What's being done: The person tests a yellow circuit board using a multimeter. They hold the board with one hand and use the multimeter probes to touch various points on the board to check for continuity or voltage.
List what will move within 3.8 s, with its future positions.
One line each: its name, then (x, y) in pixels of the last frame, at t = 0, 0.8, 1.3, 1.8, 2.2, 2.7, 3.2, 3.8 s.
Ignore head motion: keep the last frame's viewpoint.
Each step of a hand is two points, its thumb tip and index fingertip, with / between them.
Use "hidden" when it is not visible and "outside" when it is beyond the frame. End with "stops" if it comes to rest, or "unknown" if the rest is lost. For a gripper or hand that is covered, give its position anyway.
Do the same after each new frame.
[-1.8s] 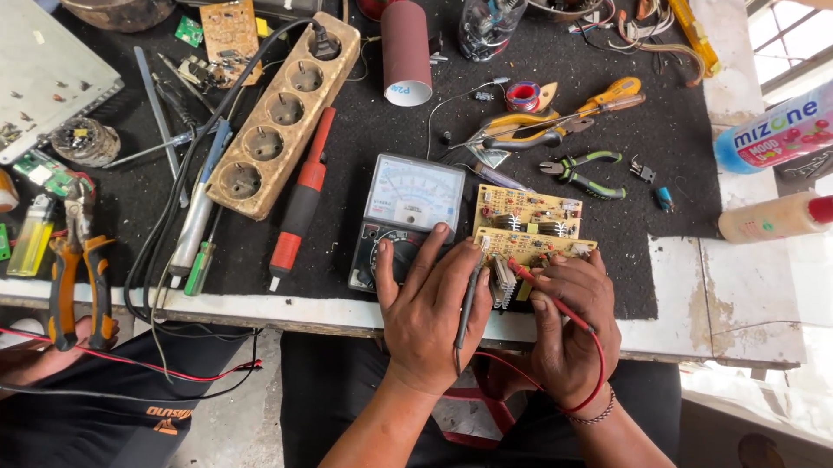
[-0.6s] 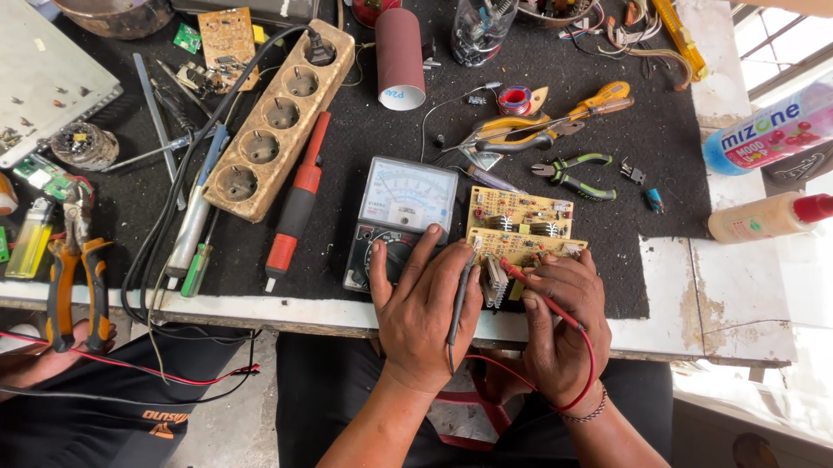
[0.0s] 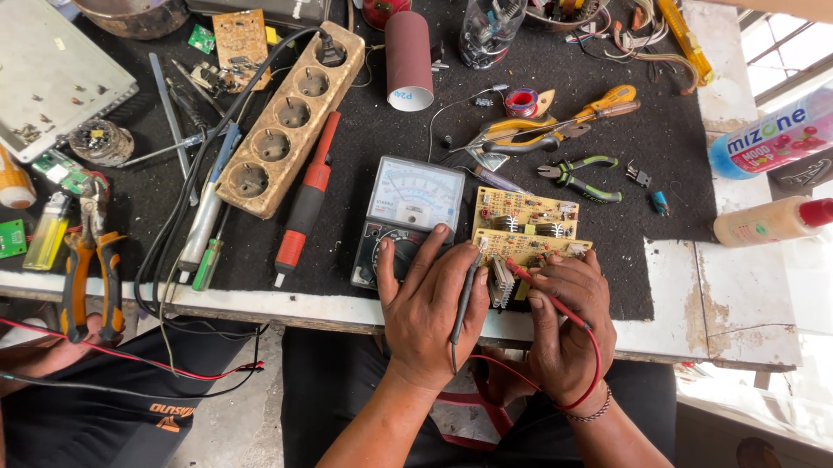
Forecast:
black multimeter probe: (463, 303) (464, 302) (463, 303) (462, 303) (463, 301) (463, 296) (442, 313) (402, 312)
left hand: (485, 276)/(478, 253) (481, 271)/(477, 253) (483, 271)/(478, 254) (481, 270)/(478, 256) (481, 268)/(479, 247) (485, 270)/(479, 251) (460, 297)/(455, 267) (445, 308)/(451, 278)

